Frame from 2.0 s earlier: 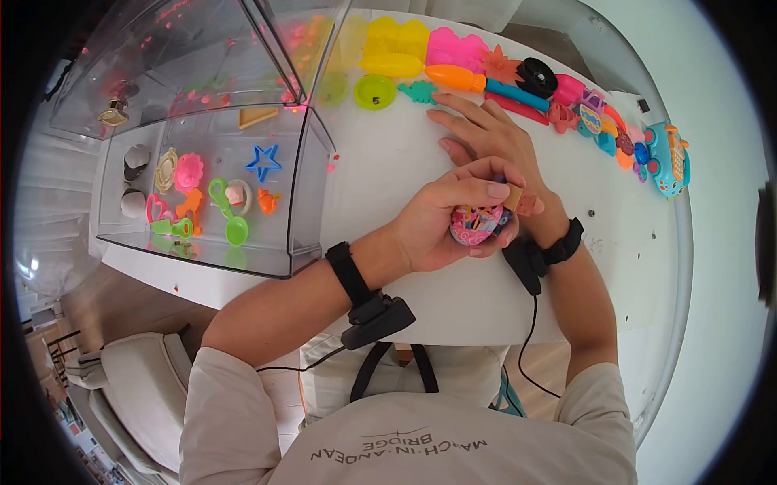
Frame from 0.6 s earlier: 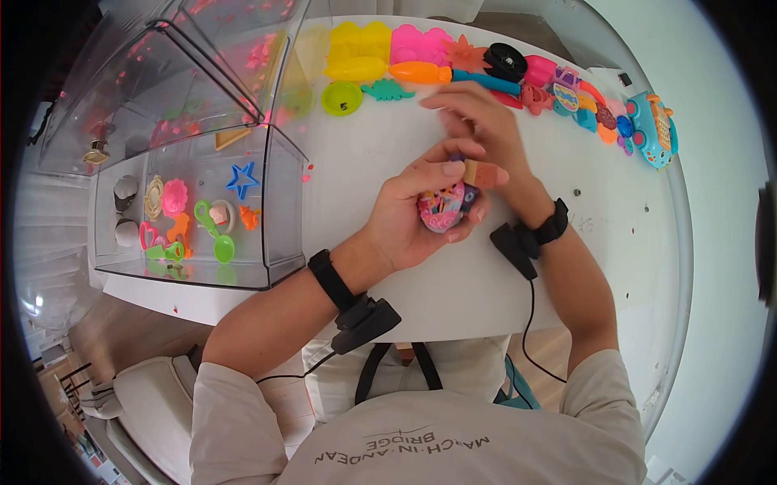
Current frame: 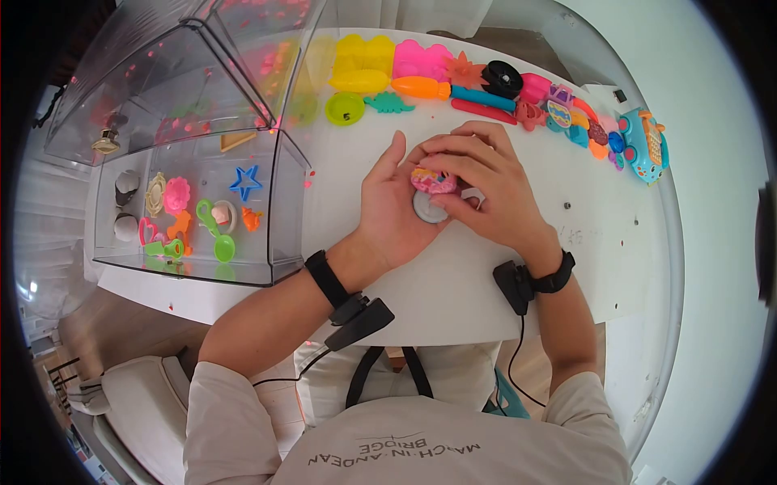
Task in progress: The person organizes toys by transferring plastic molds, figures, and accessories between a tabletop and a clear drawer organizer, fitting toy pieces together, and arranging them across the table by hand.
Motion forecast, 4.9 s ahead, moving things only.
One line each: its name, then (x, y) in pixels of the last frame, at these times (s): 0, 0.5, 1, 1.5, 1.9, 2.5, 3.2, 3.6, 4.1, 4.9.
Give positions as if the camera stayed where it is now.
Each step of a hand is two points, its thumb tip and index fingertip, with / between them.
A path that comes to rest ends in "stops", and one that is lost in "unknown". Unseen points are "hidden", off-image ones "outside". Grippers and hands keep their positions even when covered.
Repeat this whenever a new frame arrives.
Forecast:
pink heart-shaped princess toy: (433, 181) (414, 174) (409, 173) (419, 191) (431, 219) (420, 213) (414, 184) (429, 168) (437, 134) (430, 113)
small pink toy with white knob: hidden (446, 178) (468, 164) (447, 150) (420, 142) (375, 120) stops
small brown wooden block: (453, 164) (435, 147) (432, 148) (446, 188) (465, 225) (462, 218) hidden hidden (430, 178) (433, 179)
round blue princess toy with gray back: (430, 206) (423, 201) (419, 201) (420, 220) (427, 239) (424, 235) (416, 216) (424, 209) (415, 209) (416, 211)
dark purple toy figure: (446, 188) (433, 174) (431, 178) (436, 206) hidden hidden hidden hidden (415, 183) (419, 186)
left hand: (401, 136)/(447, 140) (406, 137)/(432, 136) (398, 134)/(423, 136) (418, 152)/(436, 174) (450, 180)/(462, 205) (447, 174)/(459, 199) (416, 149)/(440, 163) (400, 130)/(444, 145) (405, 146)/(427, 162) (410, 152)/(429, 163)
right hand: (444, 200)/(428, 166) (452, 190)/(455, 173) (464, 184)/(464, 170) (451, 164)/(444, 142) (429, 160)/(426, 140) (388, 135)/(388, 126) (445, 112)/(434, 109) (434, 191)/(432, 146) (449, 158)/(450, 128) (443, 170)/(434, 119)

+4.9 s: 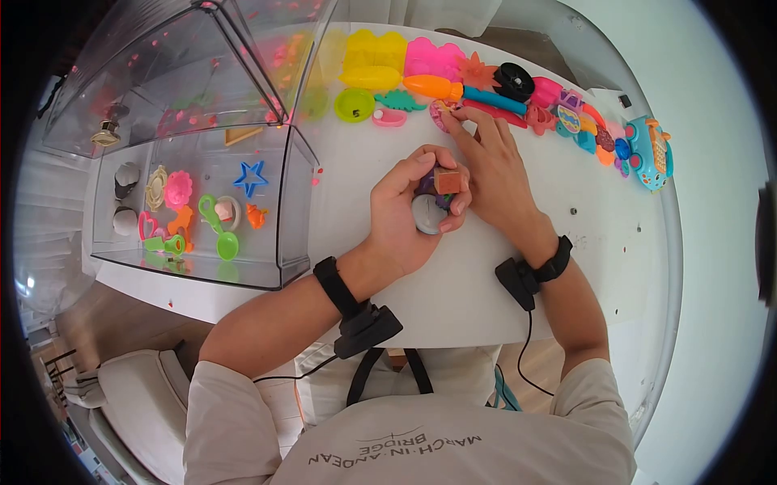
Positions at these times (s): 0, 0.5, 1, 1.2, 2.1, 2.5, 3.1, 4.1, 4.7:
small brown wooden block: (447, 182) (446, 169) (447, 123) (424, 127) (421, 118) (419, 122) (419, 121) (420, 117) (425, 116)
dark purple toy figure: (432, 188) (434, 185) (425, 181) (423, 182) (434, 183) (435, 183) (436, 185) (436, 184) (453, 183)
left hand: (424, 153)/(443, 165) (427, 164)/(437, 150) (401, 145)/(426, 156) (397, 144)/(426, 159) (413, 149)/(438, 160) (414, 149)/(439, 159) (418, 149)/(440, 160) (419, 149)/(439, 160) (432, 137)/(449, 131)
right hand: (454, 171)/(447, 120) (470, 158)/(468, 127) (453, 139)/(456, 111) (433, 137)/(433, 121) (432, 127)/(430, 109) (435, 129)/(427, 115) (428, 129)/(434, 119) (432, 128)/(433, 114) (456, 202)/(450, 167)

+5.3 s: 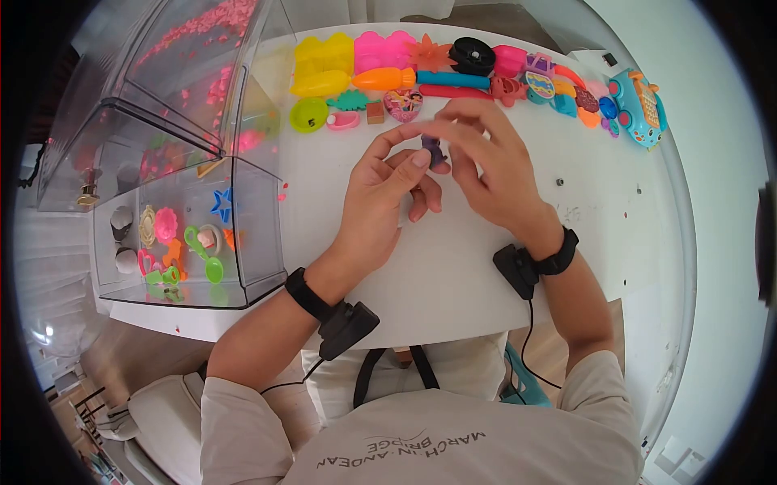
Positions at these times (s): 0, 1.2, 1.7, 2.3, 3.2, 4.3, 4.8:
round blue princess toy with gray back: hidden (447, 135) (450, 116) (433, 107) hidden hidden hidden
dark purple toy figure: (432, 150) (381, 174) (381, 174) (383, 177) hidden hidden hidden
orange animal-shaped cutter: (172, 255) (172, 255) (172, 255) (172, 255) (172, 255) (181, 259) (195, 259)
green plastic scoop: (204, 256) (204, 256) (204, 256) (204, 256) (204, 256) (204, 256) (204, 277)
left hand: (419, 148)/(424, 133) (351, 141)/(369, 155) (355, 141)/(372, 156) (361, 142)/(372, 157) (396, 149)/(399, 146) (383, 136)/(406, 152) (396, 156)/(402, 183)
right hand: (446, 156)/(429, 128) (457, 131)/(468, 130) (448, 131)/(457, 117) (439, 145)/(439, 121) (177, 244)/(145, 260) (192, 260)/(171, 263) (205, 261)/(187, 256)

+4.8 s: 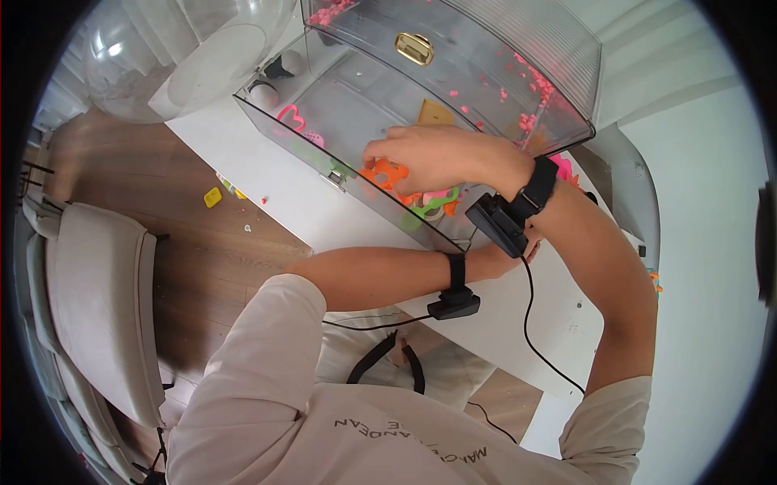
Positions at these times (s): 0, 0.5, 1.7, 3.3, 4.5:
cream spoked toy wheel: hidden hidden (406, 199) (410, 181) (423, 191)
orange animal-shaped cutter: (386, 173) (396, 194) hidden hidden hidden
green plastic scoop: (435, 204) (447, 224) stops
left hand: (546, 234)/(534, 247) (533, 251)/(527, 253) (528, 257)/(525, 258) (537, 248)/(535, 247) (526, 254)/(526, 253)
right hand: (401, 185)/(376, 164) (417, 192)/(388, 183) (421, 216)/(396, 203) (429, 192)/(418, 183) (444, 191)/(432, 185)

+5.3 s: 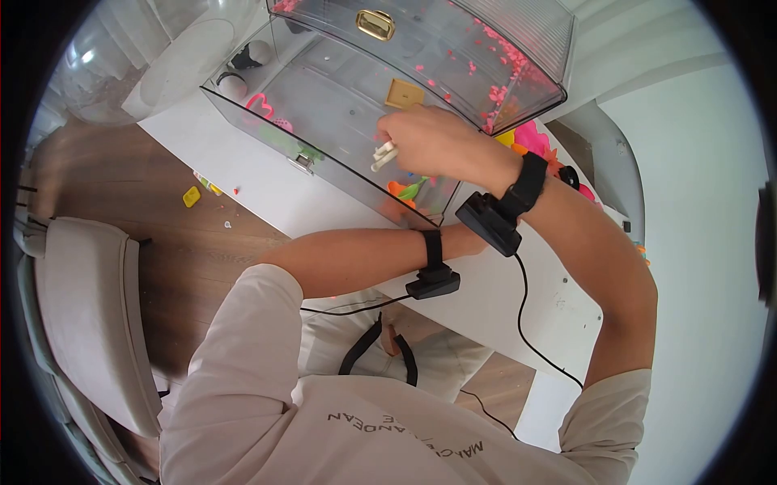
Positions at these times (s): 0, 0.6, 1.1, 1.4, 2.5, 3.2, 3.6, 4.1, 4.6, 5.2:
dark purple toy figure: hidden hidden hidden (512, 226) hidden (533, 228) hidden hidden hidden hidden
cream spoked toy wheel: (384, 152) (384, 168) (387, 125) (527, 156) (545, 253) (559, 243) (562, 234) (553, 218) (549, 206) (551, 207)
white plastic ring with peg: (386, 160) (387, 176) (386, 140) (535, 177) (541, 268) (557, 253) (550, 248) (574, 238) (552, 238) (559, 215)
orange animal-shaped cutter: hidden hidden hidden hidden hidden (543, 233) (543, 227) (529, 219) (525, 211) (528, 211)
pink flower-shaped mold: hidden hidden (420, 175) (511, 208) hidden (537, 249) (539, 256) (535, 241) (529, 233) (532, 234)
blue star-shaped cutter: hidden hidden (387, 162) (470, 175) hidden hidden hidden hidden hidden hidden
left hand: (507, 230)/(507, 228) (505, 234)/(506, 231) (520, 220)/(522, 218) (518, 206)/(527, 210) (551, 202)/(564, 215) (553, 209)/(559, 217) (561, 238)/(556, 232) (550, 214)/(548, 210) (545, 204)/(541, 196) (548, 206)/(543, 201)
right hand: (406, 157)/(396, 150) (405, 165)/(402, 156) (390, 157)/(375, 138) (486, 173)/(491, 150) (534, 259)/(544, 245) (560, 243)/(569, 234) (559, 238)/(568, 224) (581, 235)/(583, 216) (555, 245)/(564, 230) (556, 225)/(561, 218)

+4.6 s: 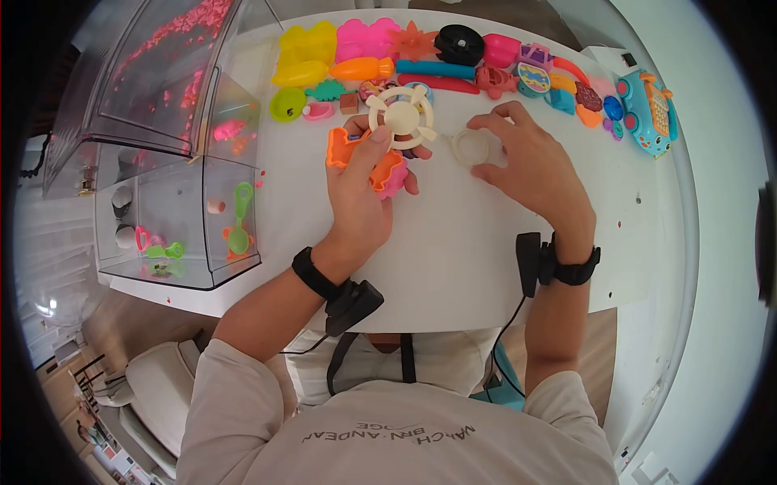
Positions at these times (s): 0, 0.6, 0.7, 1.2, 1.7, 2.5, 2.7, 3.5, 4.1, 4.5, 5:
cream spoked toy wheel: (402, 118) (405, 118) (405, 118) (405, 119) (405, 119) (408, 118) (409, 119) (507, 142) (504, 123) (501, 122) (491, 120)
white plastic ring with peg: (472, 148) (468, 106) (466, 106) (462, 126) (463, 127) (453, 105) stops
orange animal-shaped cutter: (361, 158) (363, 154) (363, 155) (364, 155) (365, 155) (364, 155) (366, 155) (387, 150) (390, 153) (391, 153) hidden
pink flower-shaped mold: (392, 179) (395, 180) (395, 179) (395, 178) (394, 178) (394, 179) (395, 180) (415, 178) hidden hidden hidden
left hand: (377, 128)/(387, 111) (384, 126)/(394, 115) (383, 125)/(394, 116) (381, 126)/(393, 114) (383, 123)/(392, 115) (382, 126)/(395, 112) (384, 126)/(396, 112) (421, 132)/(418, 131) stops
right hand: (485, 154)/(487, 123) (473, 123)/(475, 108) (472, 123)/(472, 110) (463, 142)/(461, 111) (459, 151)/(478, 117) (453, 126)/(472, 100) (453, 125)/(473, 99) (513, 133)/(507, 111) (515, 147)/(529, 126) (513, 149)/(523, 130) (509, 149)/(517, 132)

